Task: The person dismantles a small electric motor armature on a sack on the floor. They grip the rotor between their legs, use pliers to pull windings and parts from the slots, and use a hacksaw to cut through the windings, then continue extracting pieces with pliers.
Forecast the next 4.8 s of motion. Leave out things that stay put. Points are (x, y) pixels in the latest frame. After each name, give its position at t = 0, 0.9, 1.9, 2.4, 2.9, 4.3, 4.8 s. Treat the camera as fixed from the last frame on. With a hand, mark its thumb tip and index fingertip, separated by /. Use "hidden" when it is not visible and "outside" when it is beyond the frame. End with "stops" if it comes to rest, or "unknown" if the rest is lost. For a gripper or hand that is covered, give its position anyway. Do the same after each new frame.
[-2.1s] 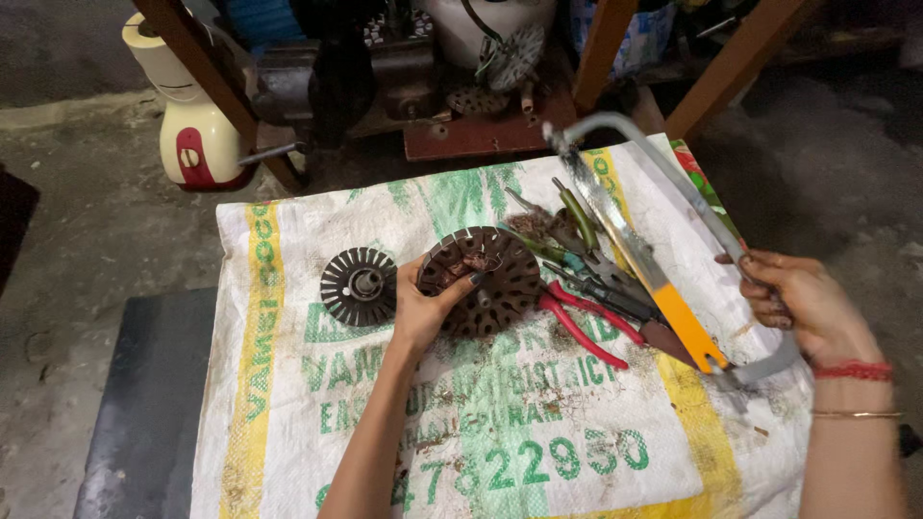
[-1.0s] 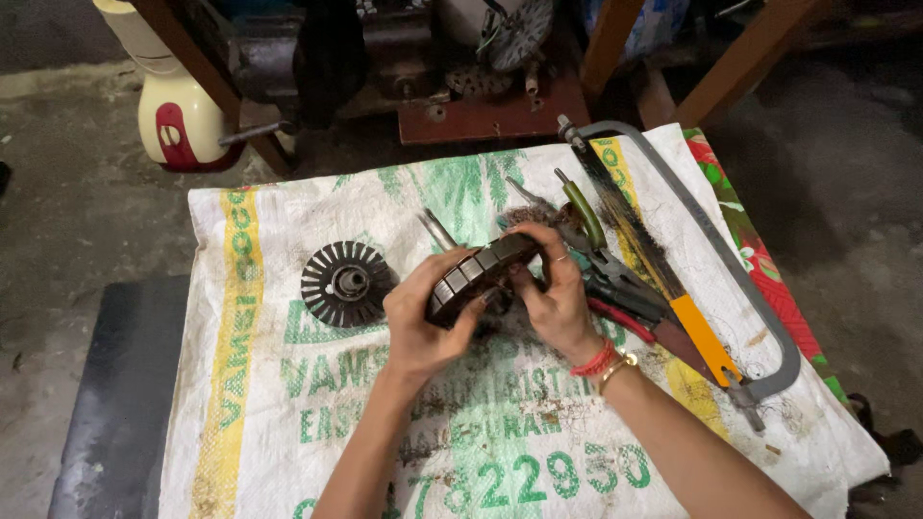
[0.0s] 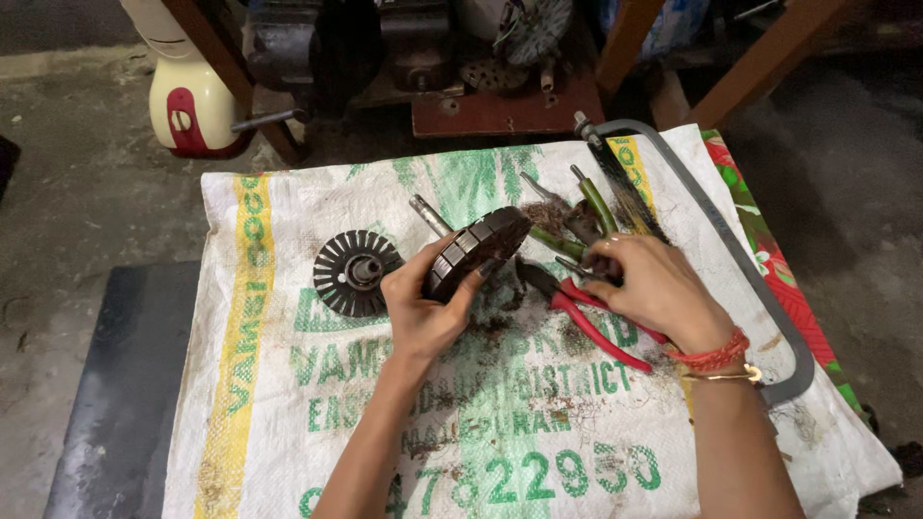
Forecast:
large slotted motor armature with shaft and copper windings: (477, 254) (492, 269) stops
red-handled pliers: (580, 308) (580, 308) (591, 237) (584, 227) (636, 210) (597, 250) (618, 251)
right hand: (586, 294)/(593, 269) (601, 265)/(606, 226) (588, 219)/(595, 180) (584, 216)/(566, 192) (699, 222)/(736, 129) (640, 210)/(646, 200) (695, 206)/(673, 191)

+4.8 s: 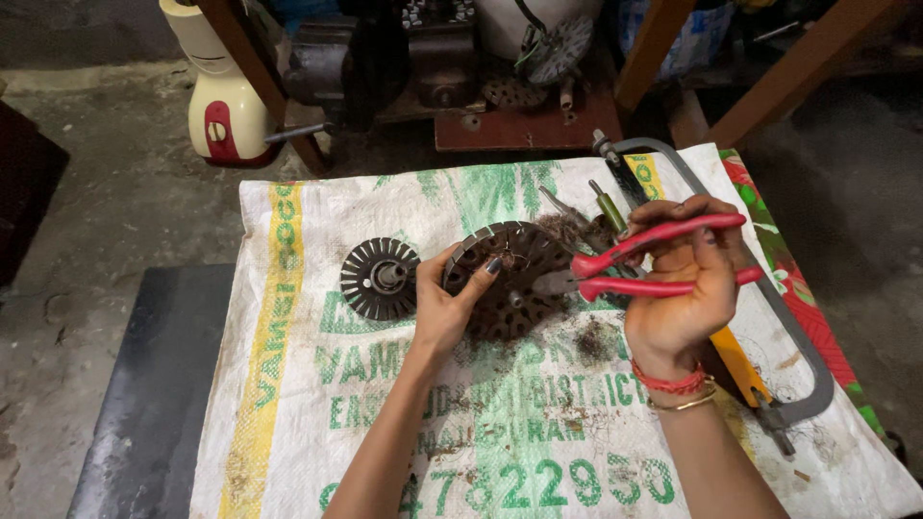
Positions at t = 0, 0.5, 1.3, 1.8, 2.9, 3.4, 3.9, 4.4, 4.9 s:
red-handled pliers: (635, 265) (627, 238) (622, 256) (623, 240) (613, 243) (610, 274) (598, 258) (605, 262) (650, 258)
left hand: (493, 267)/(467, 248) (493, 268)/(471, 249) (481, 267)/(460, 252) (500, 274)/(494, 260) (486, 265)/(465, 246) (504, 283)/(496, 258) stops
right hand: (713, 223)/(691, 208) (670, 249)/(714, 155) (689, 221)/(664, 223) (715, 208)/(682, 203) (648, 271)/(670, 149) (651, 241)/(659, 231) (646, 228)/(627, 231) (663, 226)/(638, 225) (748, 211)/(716, 200)

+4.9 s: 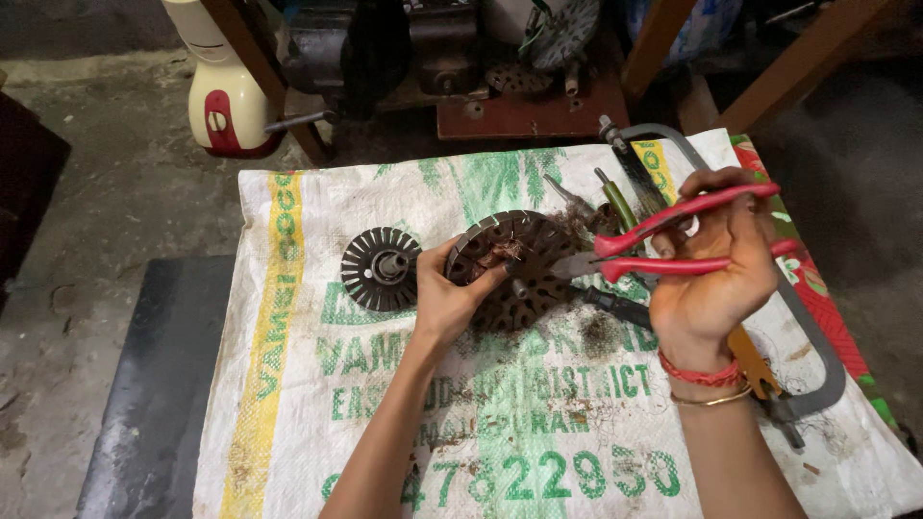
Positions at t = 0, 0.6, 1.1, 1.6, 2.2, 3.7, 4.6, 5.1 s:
red-handled pliers: (656, 248) (620, 227) (610, 223) (613, 237) (580, 221) (621, 258) stops
left hand: (504, 270)/(498, 247) (507, 270)/(502, 245) (507, 270)/(502, 248) (506, 270)/(501, 246) (500, 271)/(496, 260) (506, 280)/(509, 252) (529, 300)/(525, 237) (481, 265)/(487, 238)
right hand: (758, 199)/(726, 187) (732, 204)/(690, 129) (708, 200)/(661, 132) (676, 189)/(652, 189) (636, 199)/(616, 207) (660, 207)/(655, 182) stops

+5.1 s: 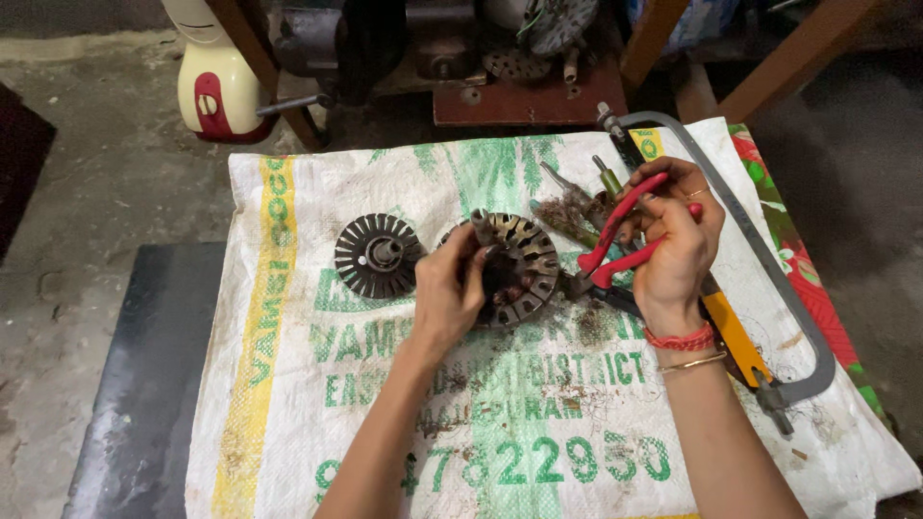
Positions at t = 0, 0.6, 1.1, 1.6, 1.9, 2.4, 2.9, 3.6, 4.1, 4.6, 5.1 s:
hacksaw with grey frame and orange blade guard: (717, 255) (717, 255) (717, 255) (717, 255) (717, 255) (717, 255) (717, 255) (688, 233) (699, 231) (545, 188) (538, 184)
large slotted motor armature with shaft and copper windings: (499, 268) (492, 262) (487, 255) (491, 246) (491, 241) (495, 239) (498, 241) (496, 244) (497, 246) (499, 253) (500, 256)
red-handled pliers: (617, 245) (618, 247) (629, 271) (602, 340) stops
black-handled screwdriver: (614, 298) (614, 298) (614, 298) (614, 298) (614, 298) (609, 310) (662, 318) (647, 323) (647, 323) (647, 323) hidden
left hand: (476, 254)/(482, 227) (496, 261)/(484, 219) (486, 267)/(488, 211) (494, 248)/(497, 198) (496, 245)/(468, 182) (501, 247)/(491, 198) (502, 252)/(491, 200) (501, 251)/(478, 194) (453, 221)/(452, 190) (470, 223)/(457, 201) (467, 229)/(457, 206)
right hand: (655, 197)/(651, 169) (634, 196)/(641, 172) (650, 227)/(675, 212) (592, 356)/(612, 317) (599, 284)/(604, 250) (608, 287)/(617, 253) (625, 291)/(636, 261) (759, 285)/(777, 276) (765, 260)/(759, 251) (636, 253)/(635, 239) (617, 253)/(619, 240)

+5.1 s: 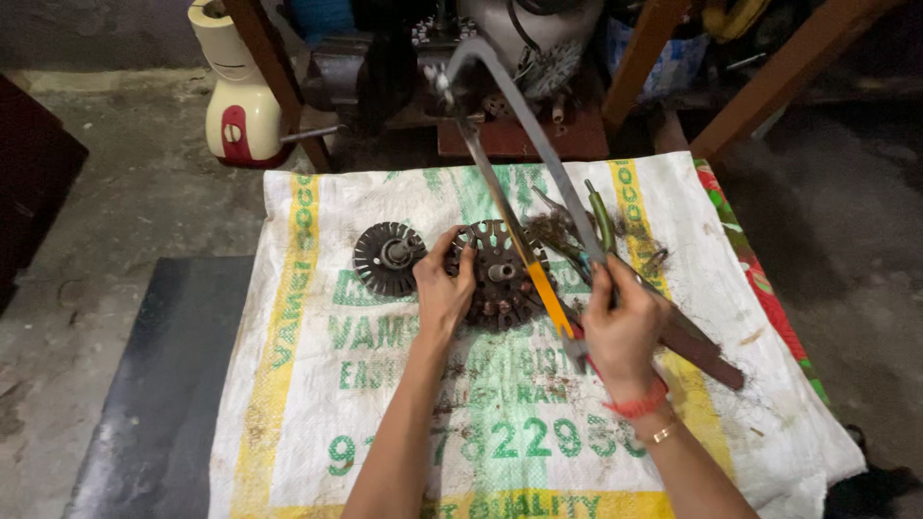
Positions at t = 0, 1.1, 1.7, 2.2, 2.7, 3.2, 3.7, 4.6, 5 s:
hacksaw with grey frame and orange blade guard: (531, 205) (529, 206) (546, 254) (537, 256) (545, 273) (536, 248) (532, 244) (535, 250) (537, 255)
left hand: (466, 249)/(457, 228) (457, 246)/(453, 231) (459, 256)/(448, 251) (460, 259)/(456, 245) (462, 258)/(461, 237) stops
right hand: (602, 270)/(604, 258) (590, 280)/(591, 251) (616, 311)/(623, 283) (607, 315)/(614, 287) (624, 329)/(632, 303) (613, 312)/(619, 283) (607, 315)/(613, 287) (608, 325)/(615, 298) (607, 327)/(613, 298)

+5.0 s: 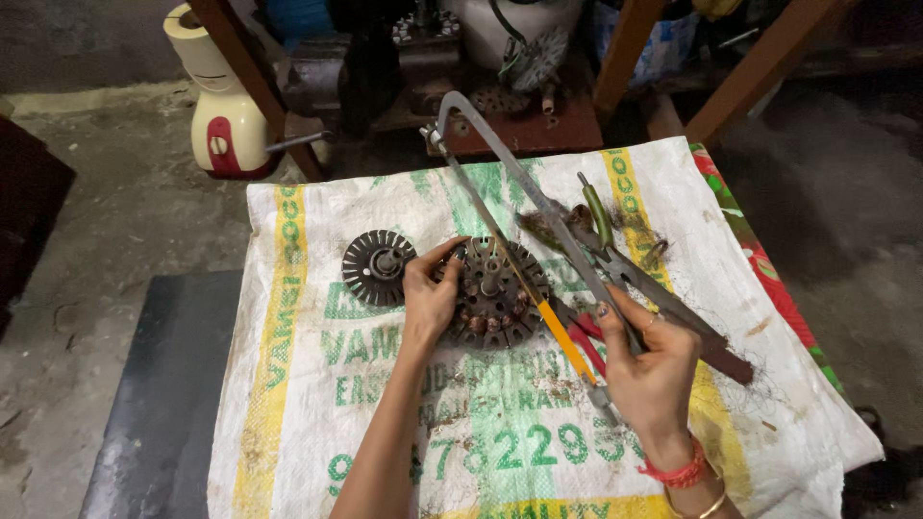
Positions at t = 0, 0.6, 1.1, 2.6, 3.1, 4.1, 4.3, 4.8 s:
hacksaw with grey frame and orange blade guard: (534, 252) (537, 252) (541, 257) (548, 257) (559, 271) (559, 271) (546, 254) (546, 256)
right hand: (610, 321)/(614, 291) (615, 321)/(620, 295) (621, 325)/(624, 296) (626, 334)/(630, 306) (641, 348)/(646, 321) (637, 339)/(636, 316) (630, 323)/(629, 302) (628, 322)/(628, 297)

